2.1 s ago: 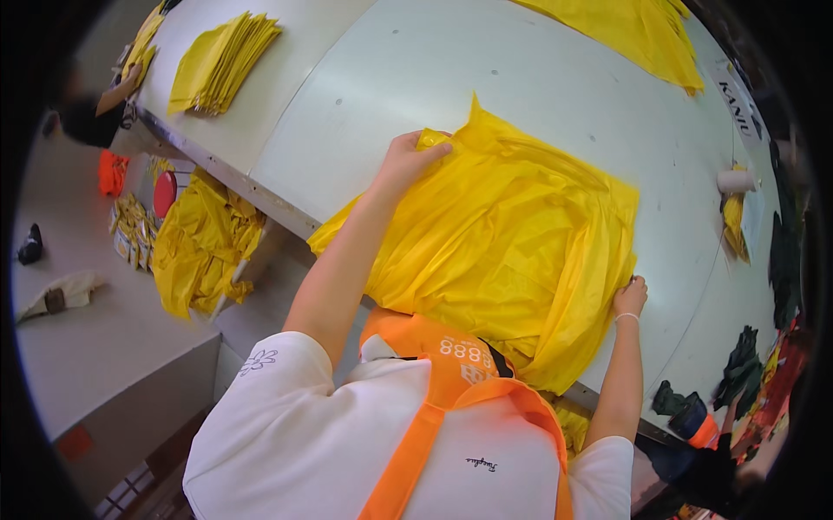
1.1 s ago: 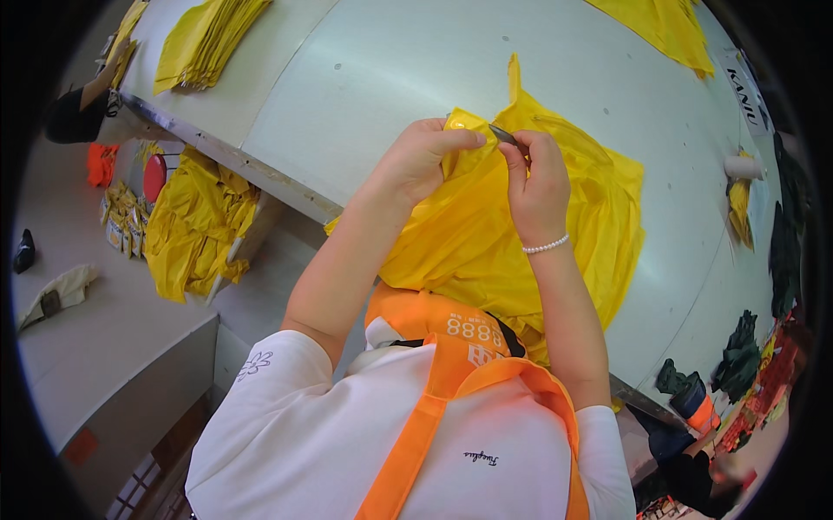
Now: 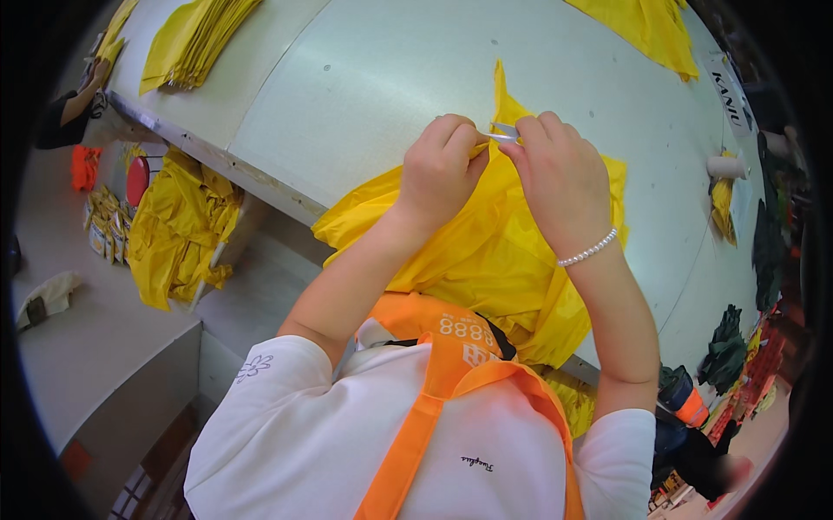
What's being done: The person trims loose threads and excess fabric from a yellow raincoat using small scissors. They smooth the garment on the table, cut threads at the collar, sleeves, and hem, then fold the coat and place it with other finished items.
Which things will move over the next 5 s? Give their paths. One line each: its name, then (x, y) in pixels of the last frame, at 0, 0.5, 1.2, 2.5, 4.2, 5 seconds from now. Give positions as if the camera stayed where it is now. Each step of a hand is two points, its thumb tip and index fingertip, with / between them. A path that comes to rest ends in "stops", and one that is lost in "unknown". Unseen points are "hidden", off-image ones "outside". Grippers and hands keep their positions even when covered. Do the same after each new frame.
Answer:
yellow raincoat: (488, 247) (488, 248) (527, 217) (519, 244) (679, 294) (521, 171)
small pink thread scissors: (506, 133) (493, 132) (654, 226) (669, 306) hidden (679, 285)
left hand: (478, 145)/(477, 141) (485, 148)/(481, 147) (445, 99)/(441, 69) (567, 242)/(565, 244) unknown
right hand: (510, 148)/(527, 146) (531, 143)/(530, 145) (634, 219)/(634, 222) (576, 271)/(573, 254) unknown

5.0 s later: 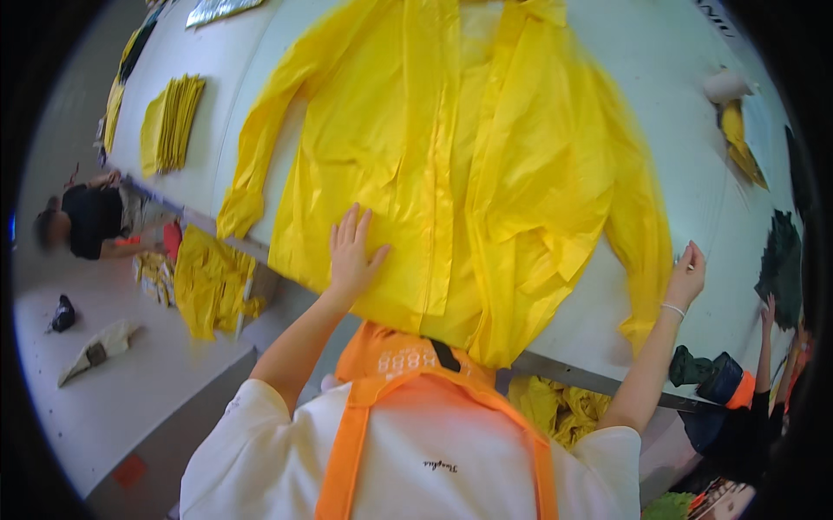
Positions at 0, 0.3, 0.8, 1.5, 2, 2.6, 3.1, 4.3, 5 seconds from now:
yellow raincoat: (449, 169) (445, 190) (427, 199) (439, 180) (415, 227) (400, 224) (382, 221) (388, 210) (382, 209)
small pink thread scissors: (679, 259) (667, 275) hidden hidden hidden (396, 319) (400, 321) (384, 312) (378, 304)
left hand: (390, 252)/(369, 215) (384, 257)/(363, 223) (379, 215)/(368, 192) (393, 259)/(395, 245) (375, 273)/(377, 260) (397, 268)/(392, 258) (395, 282)/(393, 270) (394, 265)/(387, 254) (390, 265)/(376, 257)
right hand: (679, 241)/(680, 238) (484, 294)/(498, 262) (454, 249)/(469, 228) (576, 224)/(573, 220) (681, 246)/(685, 244) (411, 269)/(414, 263) (411, 281)/(416, 276) (402, 289)/(418, 283) (398, 281)/(409, 281)

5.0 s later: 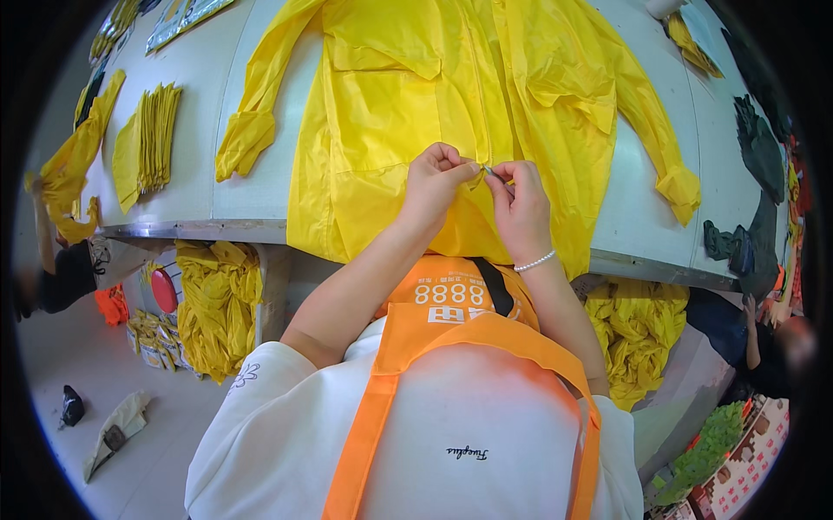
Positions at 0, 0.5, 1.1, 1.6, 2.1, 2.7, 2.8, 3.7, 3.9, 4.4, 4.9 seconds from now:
yellow raincoat: (462, 104) (471, 128) (472, 131) (468, 136) (468, 118) (474, 116) (471, 116) (465, 118) (468, 119) (463, 121) (460, 119)
small pink thread scissors: (500, 179) (646, 192) (662, 213) stops
left hand: (475, 167)/(458, 161) (465, 208)/(465, 197) (485, 229)/(472, 235) (404, 184)/(417, 192) (488, 199)/(490, 205) (478, 202)/(477, 214) (480, 201)/(480, 215) (486, 209)/(485, 223) (488, 209)/(487, 222) (461, 199)/(475, 207) (460, 217)/(463, 216)
right hand: (490, 178)/(501, 174) (639, 193)/(648, 190) (540, 220)/(549, 213) (584, 216)/(576, 211) (516, 194)/(514, 211) (522, 200)/(526, 226) (518, 200)/(524, 226) (486, 238)/(496, 229) (489, 236)/(494, 238) (497, 240)/(492, 241) (484, 231)/(482, 231)

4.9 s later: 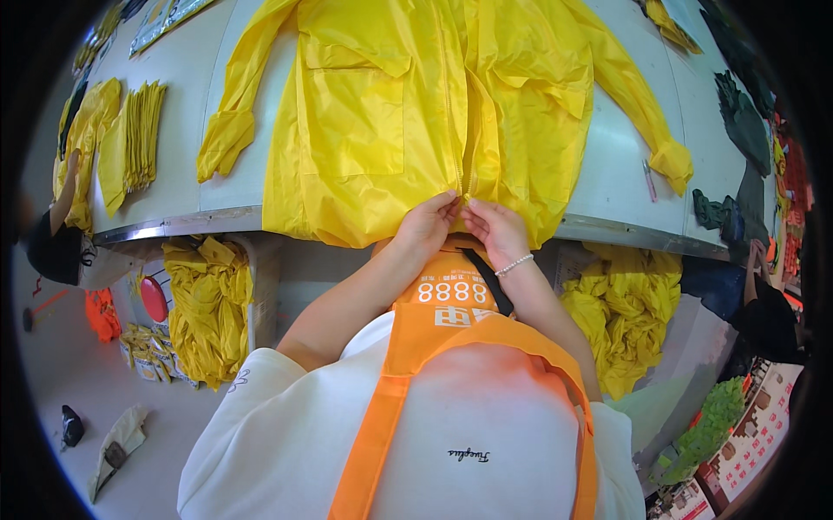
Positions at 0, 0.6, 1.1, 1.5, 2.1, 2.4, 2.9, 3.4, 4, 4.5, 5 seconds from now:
yellow raincoat: (442, 97) (446, 104) (449, 104) (438, 118) (438, 111) (431, 109) (437, 105) (443, 114) stops
left hand: (449, 191)/(452, 190) (449, 207)/(456, 214) (448, 228)/(455, 226) (439, 263)/(441, 255) (450, 227)/(447, 237) (412, 44)/(386, 19) (416, 44)/(388, 22) (411, 46)/(386, 21) (403, 40)/(379, 19) stops
right hand: (474, 202)/(471, 203) (465, 205)/(464, 207) (459, 233)/(462, 227) (444, 33)/(445, 32) outside outside outside outside (641, 192)/(645, 187) (648, 121)/(650, 125) (575, 118)/(575, 114)

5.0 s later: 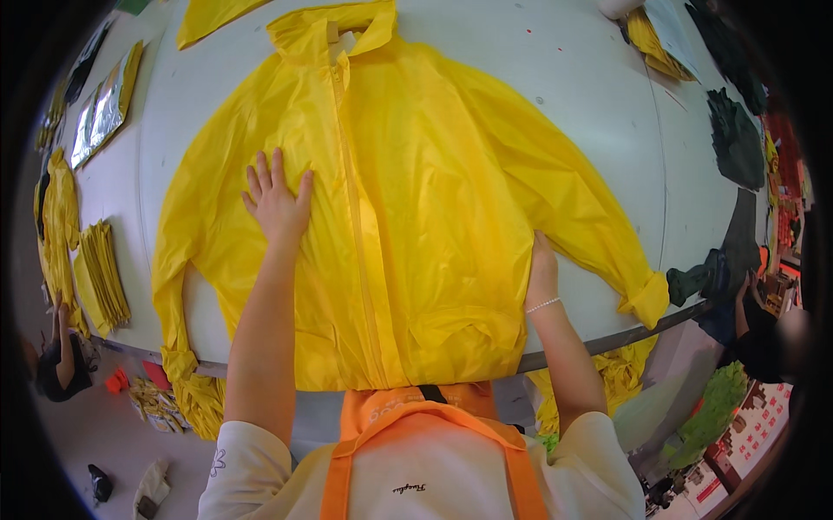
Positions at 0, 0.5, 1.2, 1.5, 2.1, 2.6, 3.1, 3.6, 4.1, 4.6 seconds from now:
yellow raincoat: (377, 214) (378, 213) (388, 199) (386, 199) (390, 201) (383, 205) (375, 205) (389, 200) (383, 199) (381, 195)
small pink thread scissors: hidden hidden (593, 100) (591, 98) (591, 98) (591, 98) (591, 98) (601, 103) (593, 105) (357, 44)
left hand: (309, 173)/(277, 150) (312, 174)/(279, 151) (329, 86)/(303, 98) (341, 74)/(320, 88) (330, 65)/(336, 82) (324, 67)/(334, 80) (312, 65)/(316, 72) (343, 58)/(339, 60) (321, 40)/(326, 48) (322, 29)/(324, 43)
right hand: (518, 244)/(519, 234) (514, 287)/(520, 273) (585, 102)/(594, 98) (340, 81)/(362, 74) (326, 85)/(338, 81) (338, 83)/(344, 82) (328, 88)/(344, 81) (607, 116)/(609, 110) (589, 118)/(600, 118) (370, 62)/(388, 48)

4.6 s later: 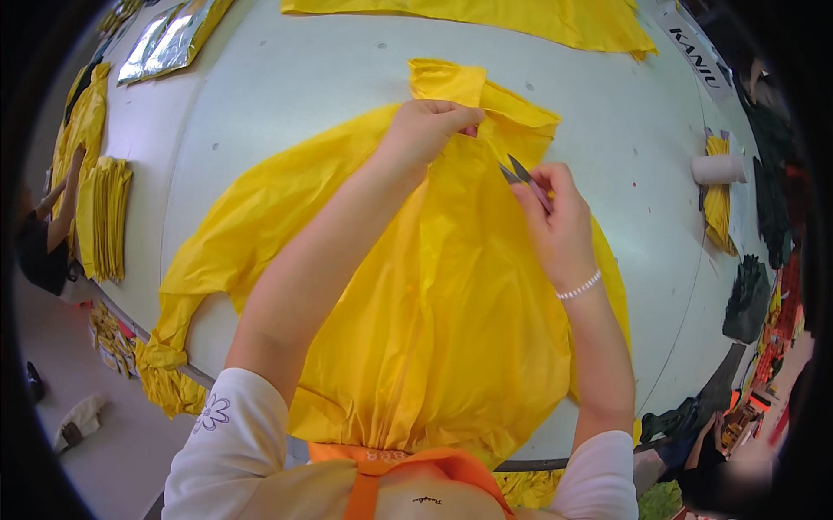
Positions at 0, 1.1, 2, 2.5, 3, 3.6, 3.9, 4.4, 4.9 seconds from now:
yellow raincoat: (429, 273) (422, 277) (425, 276) (425, 277) (423, 280) (415, 280) (416, 283) (411, 296) (402, 309)
small pink thread scissors: (528, 183) (519, 149) (501, 155) (510, 150) (591, 201) (638, 240) stops
left hand: (480, 114)/(473, 131) (480, 156)/(475, 149) (479, 155)/(468, 155) (474, 155)/(461, 149) (455, 172)/(426, 156) (446, 171)/(432, 163) (442, 165)/(430, 160) (418, 266)/(396, 274) (417, 257)/(414, 269)
right hand: (517, 191)/(538, 182) (504, 157)/(522, 171) (508, 158)/(511, 160) (527, 154)/(531, 155) (608, 205)/(622, 188) (451, 165)/(456, 158) (456, 161)/(469, 155) (426, 291)/(434, 281) (418, 275)/(426, 272)

